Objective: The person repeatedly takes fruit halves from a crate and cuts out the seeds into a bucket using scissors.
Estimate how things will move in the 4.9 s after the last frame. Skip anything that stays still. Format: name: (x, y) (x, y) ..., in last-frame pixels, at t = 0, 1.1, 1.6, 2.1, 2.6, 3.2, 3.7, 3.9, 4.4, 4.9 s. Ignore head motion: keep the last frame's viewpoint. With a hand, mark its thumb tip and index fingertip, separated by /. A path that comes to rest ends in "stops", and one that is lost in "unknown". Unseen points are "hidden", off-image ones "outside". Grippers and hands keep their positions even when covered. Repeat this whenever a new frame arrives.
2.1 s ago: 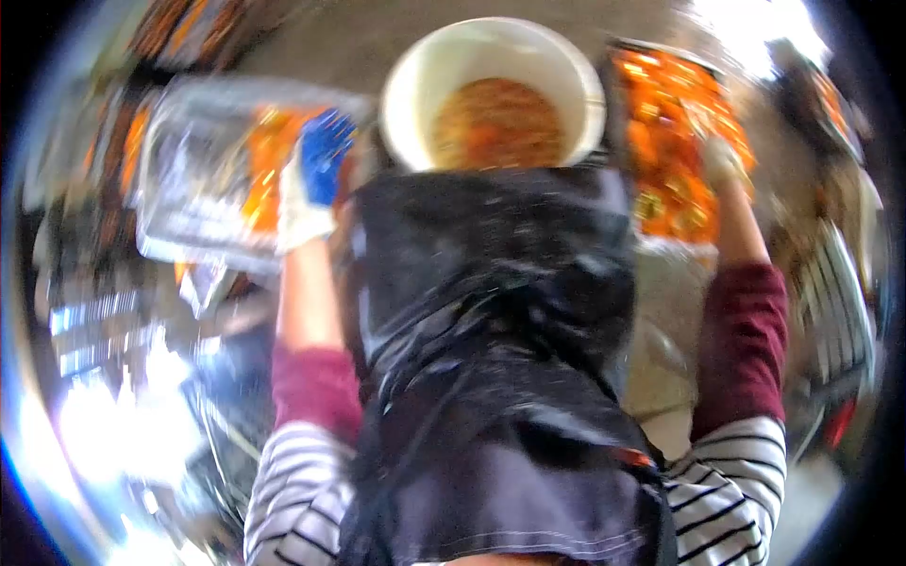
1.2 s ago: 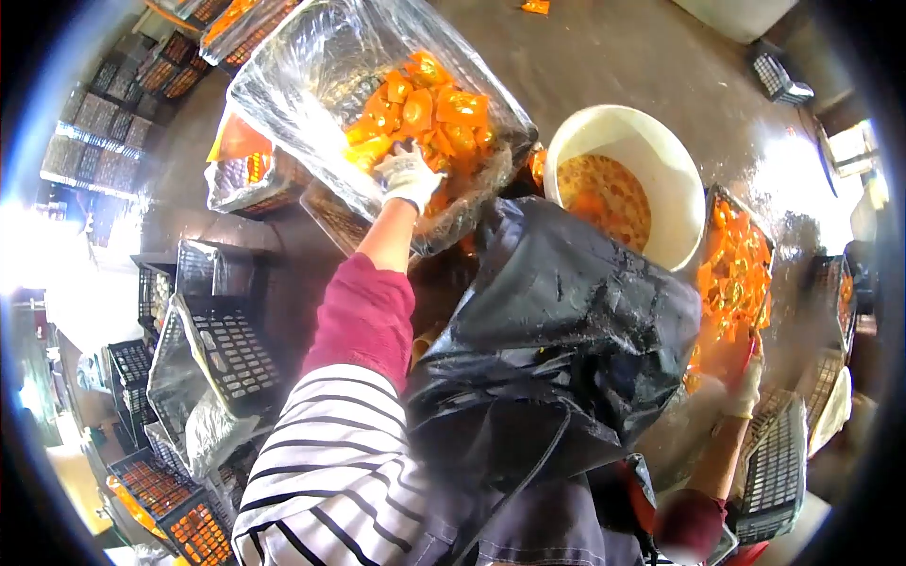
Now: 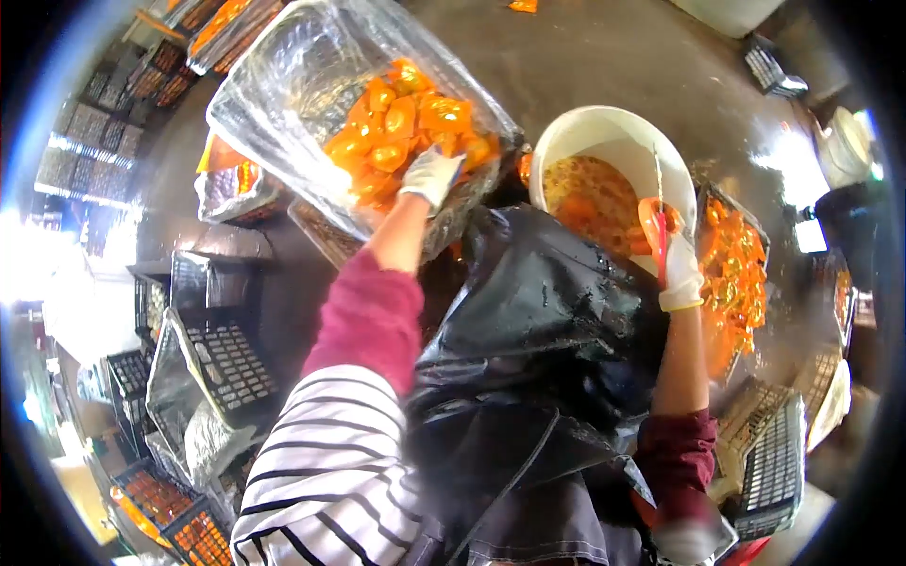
red-handled scissors: (661, 222) (644, 208) (648, 211) (655, 221) (651, 215) (645, 211) (649, 220) (648, 219) (655, 219) (639, 224)
orange plastic food packet: hidden hidden hidden hidden (381, 108) (398, 125) (513, 79) (554, 121) (575, 118) (614, 161)
left hand: (463, 153)/(440, 147) (403, 208)/(384, 177) (429, 198)/(414, 169) (391, 144)/(385, 143) (395, 111)/(360, 95) (388, 113)/(401, 107) (531, 98)/(506, 68) (561, 135)/(545, 112) (579, 101)/(583, 107) (605, 124)/(611, 131)
right hand: (662, 212)/(649, 207) (646, 210)/(636, 212) (655, 213)/(642, 218) (645, 208)/(630, 207) (645, 211)/(641, 208) (639, 211)/(631, 210) (640, 215)/(638, 214) (639, 218)/(638, 217) (643, 214)/(642, 207) (632, 224)/(625, 214)

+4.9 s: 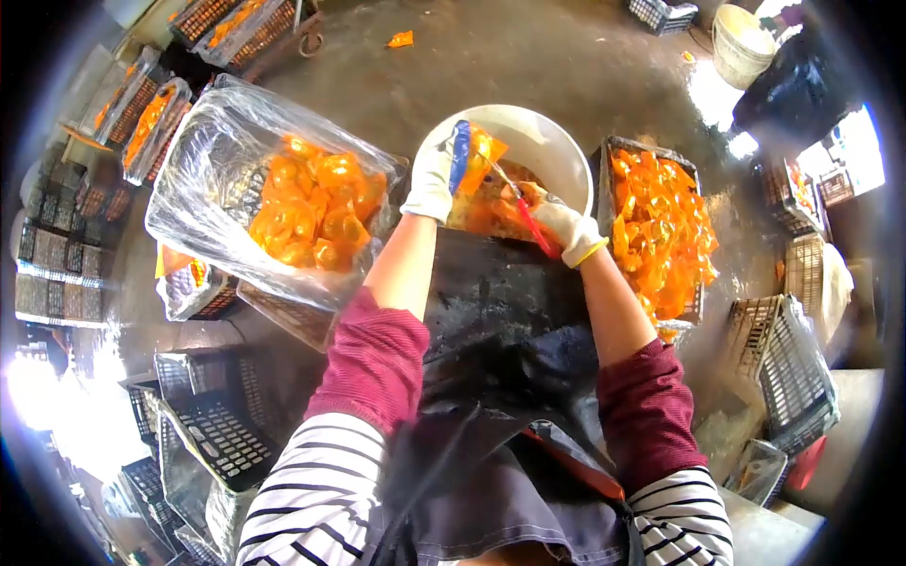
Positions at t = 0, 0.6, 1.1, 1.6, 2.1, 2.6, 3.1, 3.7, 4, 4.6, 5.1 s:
red-handled scissors: (520, 202) (527, 197) (526, 194) (526, 194) (523, 194) (524, 190) (521, 194) (526, 190) (581, 187) (539, 190) (551, 199)
orange plastic food packet: (480, 156) (489, 153) (486, 159) (489, 150) (489, 157) (487, 146) (491, 151) (492, 141) (626, 120) hidden hidden
orange plastic food packet: hidden hidden hidden hidden hidden hidden hidden hidden hidden (349, 223) (310, 200)
left hand: (457, 127)/(470, 130) (494, 153)/(494, 136) (490, 155)/(494, 152) (467, 161)/(467, 168) (460, 162)/(460, 162) (487, 135)/(490, 132) (485, 148)/(476, 142) (503, 166)/(488, 135) (410, 147)/(417, 133) (355, 225)/(333, 203) (301, 202)/(312, 190)
right hand: (509, 205)/(505, 199) (509, 197)/(511, 190) (511, 197)/(513, 192) (511, 195)/(512, 189) (506, 199)/(514, 191) (507, 191)/(506, 194) (504, 199)/(505, 200) (527, 186)/(529, 180) (584, 164)/(570, 161) (557, 162)/(537, 153) (554, 169)/(538, 166)

